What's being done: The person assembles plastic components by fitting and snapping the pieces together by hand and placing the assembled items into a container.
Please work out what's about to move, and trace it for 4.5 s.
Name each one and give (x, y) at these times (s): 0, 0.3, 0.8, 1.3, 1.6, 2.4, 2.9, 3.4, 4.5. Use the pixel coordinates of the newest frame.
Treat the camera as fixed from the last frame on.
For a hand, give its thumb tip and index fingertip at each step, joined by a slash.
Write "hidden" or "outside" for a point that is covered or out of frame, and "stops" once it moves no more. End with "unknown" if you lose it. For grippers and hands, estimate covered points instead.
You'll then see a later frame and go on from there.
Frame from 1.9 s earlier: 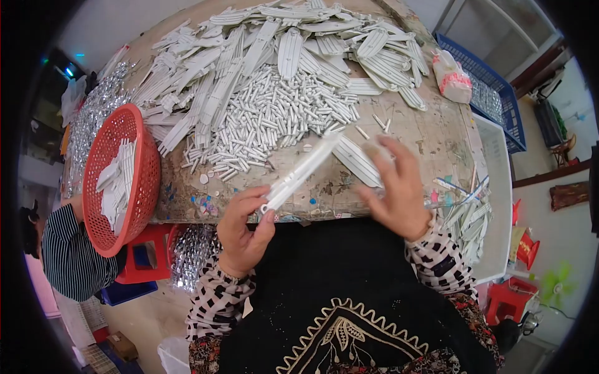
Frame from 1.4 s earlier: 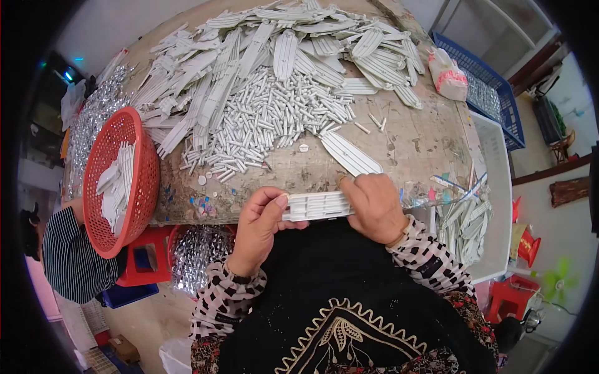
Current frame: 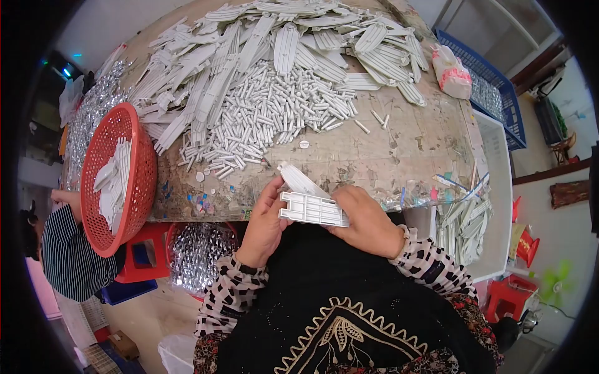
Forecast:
white ribbed plastic piece with forked end: (316, 210) (314, 215) (318, 201) (337, 185) (357, 170) (379, 144) stops
white curved oval plastic piece: (305, 186) (298, 189) (291, 188) (302, 199) (302, 199) (305, 185) (307, 183) (304, 183) (303, 189)
left hand: (285, 194)/(286, 177) (286, 192)/(291, 172) (280, 188)/(289, 171) (272, 184)/(288, 171) (268, 184)/(287, 171) (268, 172)/(284, 158) (269, 172)/(283, 157) (270, 173)/(286, 159) (271, 178)/(287, 162)
right hand: (332, 226)/(335, 202) (328, 229)/(331, 205) (325, 223)/(332, 198) (333, 212)/(350, 198) (352, 192)/(366, 179) (393, 159)/(396, 141) stops

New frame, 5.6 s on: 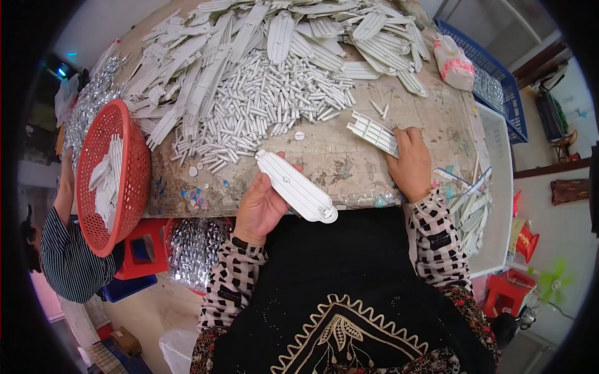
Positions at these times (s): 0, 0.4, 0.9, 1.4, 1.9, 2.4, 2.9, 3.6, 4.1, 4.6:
white ribbed plastic piece with forked end: (378, 135) (378, 135) (377, 135) (374, 136) (374, 125) (368, 140) (368, 140) (379, 129) (325, 150) (317, 174)
white curved oval plastic piece: (296, 187) (295, 188) (295, 188) (291, 192) (281, 198) (285, 188) (312, 178) (428, 176) (402, 159) (338, 175)

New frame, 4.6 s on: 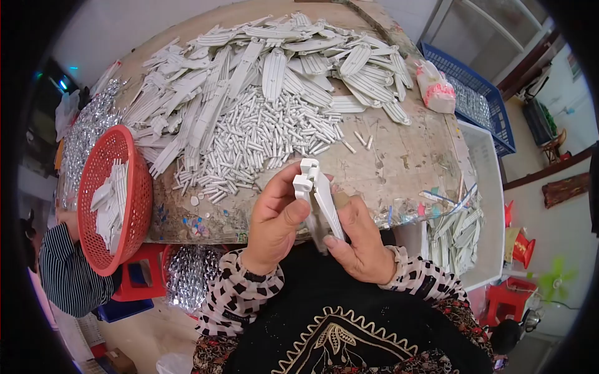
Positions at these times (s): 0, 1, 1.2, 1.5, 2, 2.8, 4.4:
white ribbed plastic piece with forked end: (310, 204) (312, 199) (328, 221) (343, 240) (320, 201) (306, 200) (383, 200)
white curved oval plastic piece: (328, 204) (321, 204) (342, 222) (347, 246) (329, 206) (310, 205) (389, 201)
small white plastic pin: (359, 138) (359, 138) (359, 138) (359, 138) (359, 138) (322, 179) (371, 152)
left hand: (298, 200)/(301, 159) (325, 207)/(314, 167) (337, 235)/(332, 182) (347, 259)/(348, 223) (326, 221)/(320, 208) (302, 218)/(292, 207) (389, 187)/(388, 178)
right hand: (324, 242)/(329, 191) (336, 229)/(342, 180) (355, 227)/(348, 200) (365, 243)/(362, 229) (382, 149)/(372, 139) (320, 186)/(319, 175) (389, 242)/(382, 232)

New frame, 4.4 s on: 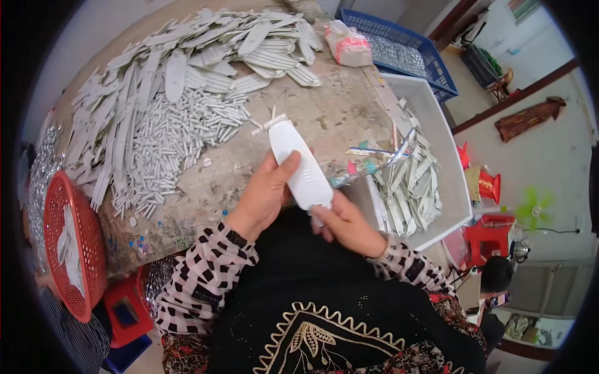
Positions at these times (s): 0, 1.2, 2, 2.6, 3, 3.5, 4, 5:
white ribbed plastic piece with forked end: (298, 168) (383, 143) (143, 189) hidden hidden hidden hidden hidden
white curved oval plastic piece: (300, 166) (377, 143) (144, 192) hidden hidden hidden hidden hidden
white ribbed plastic piece with forked end: hidden hidden hidden hidden hidden (93, 194) (74, 189) (215, 233)
white curved oval plastic piece: hidden hidden hidden hidden hidden (262, 90) (259, 158) (216, 148)
left hand: (291, 151)/(294, 143) (289, 171)/(302, 172) (149, 222)/(136, 200) (80, 231)/(74, 218) (102, 191)/(96, 175) (98, 215)/(90, 203) (80, 216)/(72, 195) (225, 252)/(207, 214)
right hand: (313, 211)/(306, 202) (388, 172)/(387, 170) (254, 199)/(249, 188) (246, 99)/(239, 89) (262, 94)/(254, 89) (278, 87)/(273, 81) (280, 151)/(274, 133) (213, 197)/(209, 156)

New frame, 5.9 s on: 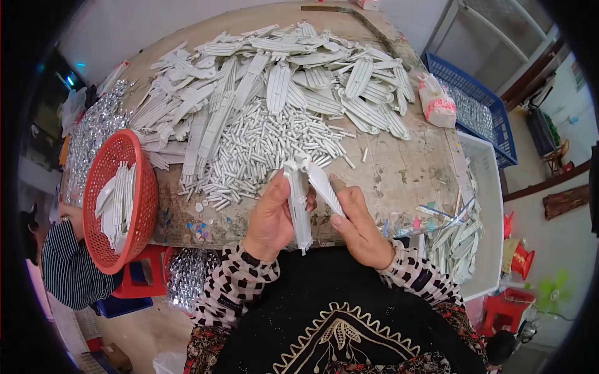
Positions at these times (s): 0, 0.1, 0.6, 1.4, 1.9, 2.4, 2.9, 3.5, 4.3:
white ribbed plastic piece with forked end: (298, 206) (302, 204) (296, 210) (314, 210) (317, 206) (318, 196) (314, 198) (315, 207) (372, 205)
white curved oval plastic piece: (324, 189) (323, 190) (312, 203) (318, 221) (321, 213) (319, 201) (316, 202) (317, 210) (375, 204)
small white plastic pin: (365, 154) (365, 154) (365, 154) (365, 154) (365, 152) (337, 178) hidden hidden hidden
left hand: (277, 179)/(305, 164) (282, 180)/(306, 163) (293, 195)/(296, 166) (324, 223)/(315, 173) (318, 224)/(310, 217) (308, 215)/(300, 207) (305, 215)/(300, 207) (302, 217)/(302, 210) (358, 207)/(363, 200)
right hand: (332, 220)/(330, 179) (330, 220)/(330, 178) (318, 233)/(318, 194) (330, 209)/(328, 191) (370, 169)/(366, 160) (334, 181)/(332, 175) (327, 191)/(327, 179) (295, 173)/(307, 179) (383, 239)/(384, 234)

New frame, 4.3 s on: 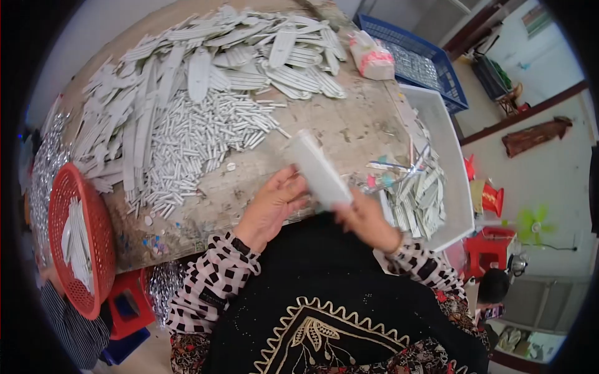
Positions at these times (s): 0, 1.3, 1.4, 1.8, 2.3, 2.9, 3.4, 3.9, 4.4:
white ribbed plastic piece with forked end: (316, 172) (433, 134) (457, 134) hidden hidden hidden hidden hidden hidden
white curved oval plastic piece: (319, 170) (431, 134) (455, 134) hidden hidden hidden hidden hidden hidden
white curved oval plastic piece: hidden (328, 84) (328, 84) (328, 84) (324, 129) (245, 191) (270, 192) (249, 128) (253, 140)
white ribbed plastic piece with forked end: hidden hidden hidden hidden hidden hidden (142, 124) (201, 153) (221, 200)
left hand: (299, 177)/(305, 169) (281, 181)/(298, 183) (280, 183)/(298, 182) (283, 187)/(297, 183) (255, 161)/(268, 151) (172, 148)/(160, 139) (142, 142)/(133, 137) (181, 179)/(182, 167) (196, 171)/(230, 160)
right hand: (337, 205)/(336, 200) (432, 163)/(435, 161) (452, 158)/(462, 154) (350, 102)/(347, 85) (357, 152)/(355, 141) (265, 211)/(258, 171) (278, 208)/(272, 180) (248, 131)/(238, 117) (260, 168)/(258, 131)

